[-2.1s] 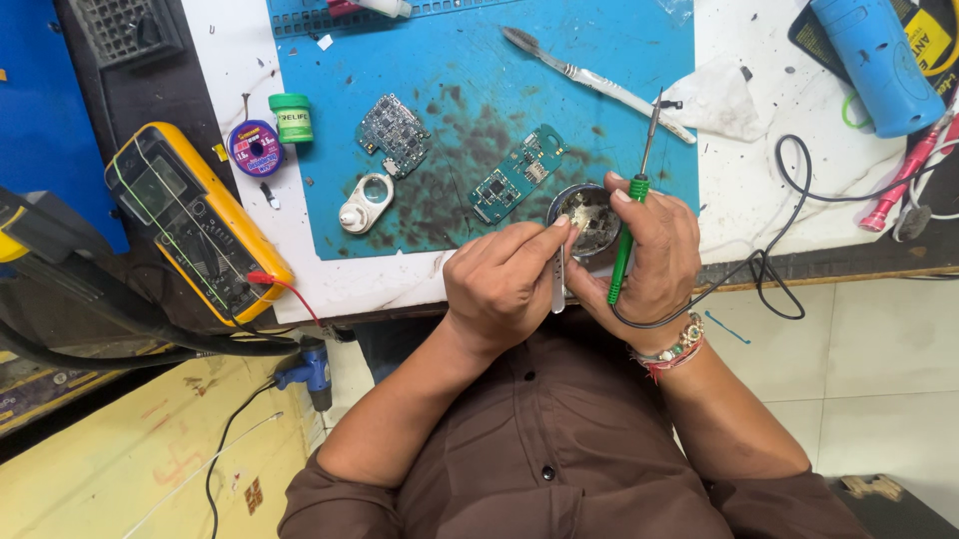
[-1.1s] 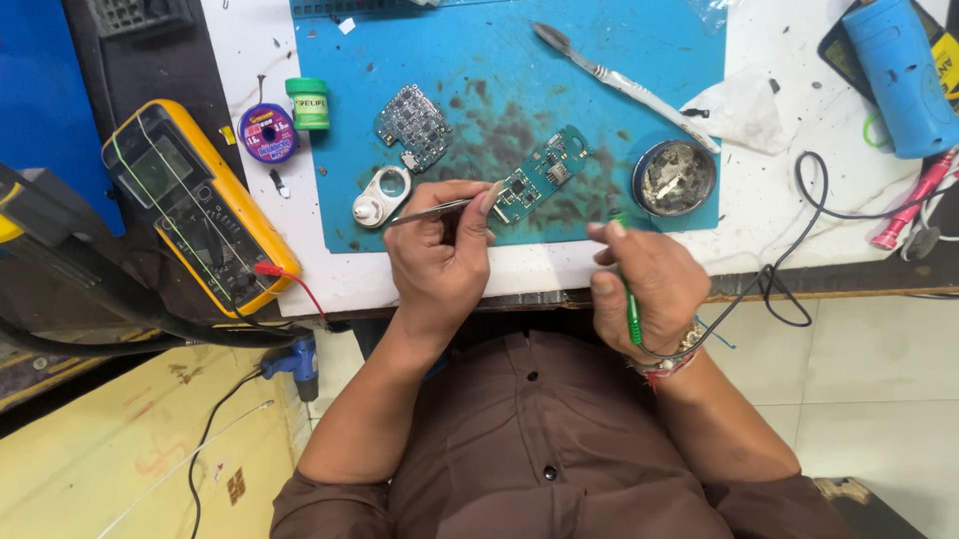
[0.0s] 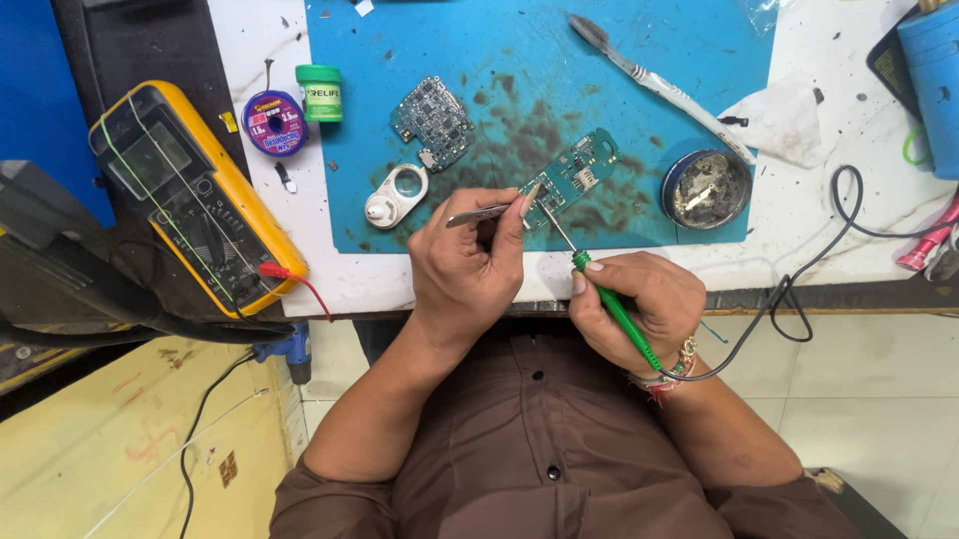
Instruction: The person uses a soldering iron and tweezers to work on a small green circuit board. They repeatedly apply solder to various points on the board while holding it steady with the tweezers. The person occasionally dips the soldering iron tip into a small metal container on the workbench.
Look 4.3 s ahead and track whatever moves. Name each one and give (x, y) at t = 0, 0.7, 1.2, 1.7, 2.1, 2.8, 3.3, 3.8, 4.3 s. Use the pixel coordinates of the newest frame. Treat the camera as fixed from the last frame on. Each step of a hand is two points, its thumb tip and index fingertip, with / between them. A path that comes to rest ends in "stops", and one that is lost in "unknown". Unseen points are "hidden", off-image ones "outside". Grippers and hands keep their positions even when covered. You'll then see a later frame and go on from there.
green-handled soldering iron: (592, 274) (591, 273) (589, 275) (591, 276) (596, 279) (690, 291) (683, 295) (600, 276) (596, 277)
right hand: (580, 272)/(597, 267) (580, 272)/(596, 266) (578, 274)/(587, 269) (578, 274)/(591, 267) (584, 276)/(597, 271) (690, 284)/(703, 282) (681, 287)/(693, 281) (588, 270)/(604, 266) (585, 271)/(600, 268)

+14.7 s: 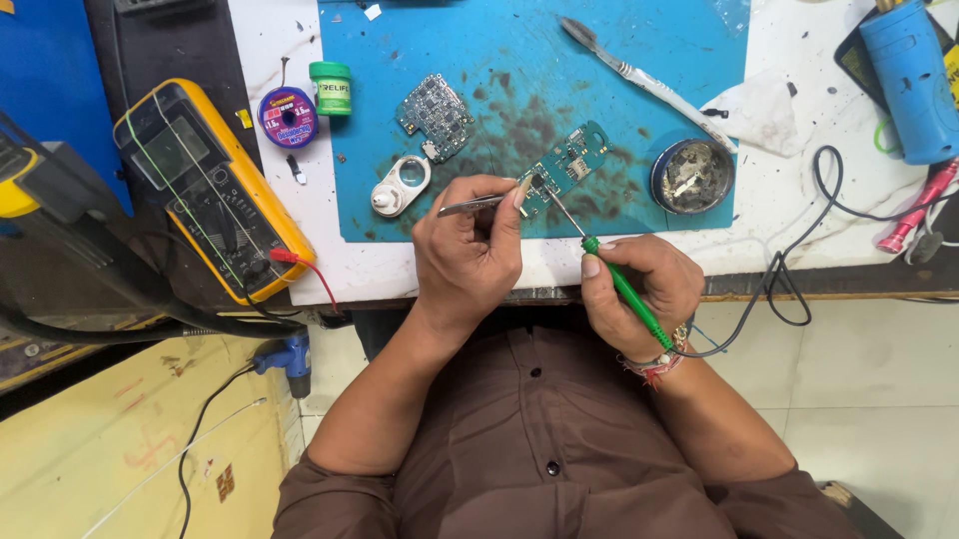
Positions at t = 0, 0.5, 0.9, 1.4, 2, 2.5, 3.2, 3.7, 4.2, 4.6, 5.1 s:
right hand: (593, 253)/(610, 250) (600, 258)/(619, 248) (600, 249)/(616, 230) (586, 252)/(599, 246) (579, 254)/(590, 246) stops

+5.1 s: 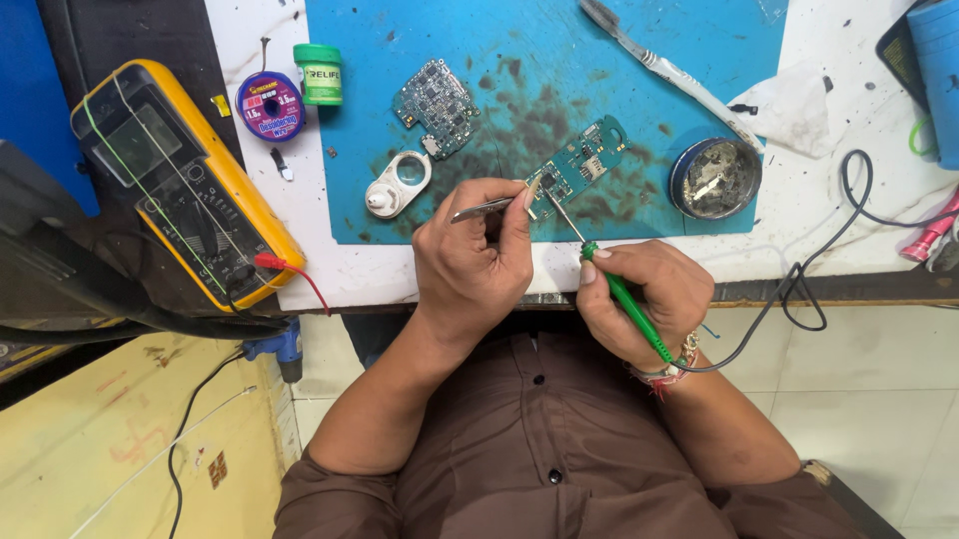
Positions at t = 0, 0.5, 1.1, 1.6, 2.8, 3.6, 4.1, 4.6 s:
green-handled soldering iron: (602, 265) (601, 267) (600, 267) (600, 267) (603, 266) (633, 249) (620, 217) (601, 185)
metal tweezers: (494, 205) (496, 206) (496, 206) (497, 205) (496, 203) (476, 208) (485, 208) (474, 250)
long green circuit board: (577, 166) (578, 170) (578, 170) (578, 169) (578, 170) (577, 170) (561, 173) (540, 186)
right hand: (590, 262)/(603, 255) (592, 262)/(605, 256) (590, 262)/(602, 255) (592, 263)/(602, 256) (592, 260)/(605, 256) (617, 259)/(623, 236) (581, 244)/(617, 200) (564, 226)/(590, 165)

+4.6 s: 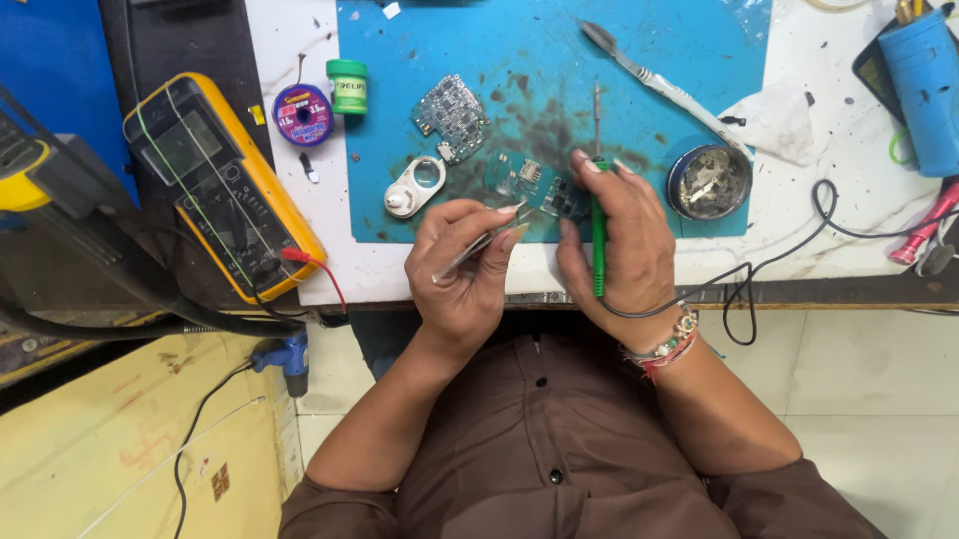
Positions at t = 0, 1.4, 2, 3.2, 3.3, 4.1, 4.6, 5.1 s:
green-handled soldering iron: (598, 183) (645, 242) (636, 276) (618, 280) stops
metal tweezers: (479, 244) (515, 214) stops
left hand: (515, 234)/(506, 211) (541, 206)/(530, 200) (540, 210)/(532, 205) stops
right hand: (564, 223)/(587, 162) (644, 237)/(658, 232) (626, 268)/(642, 262) (606, 270)/(620, 267) stops

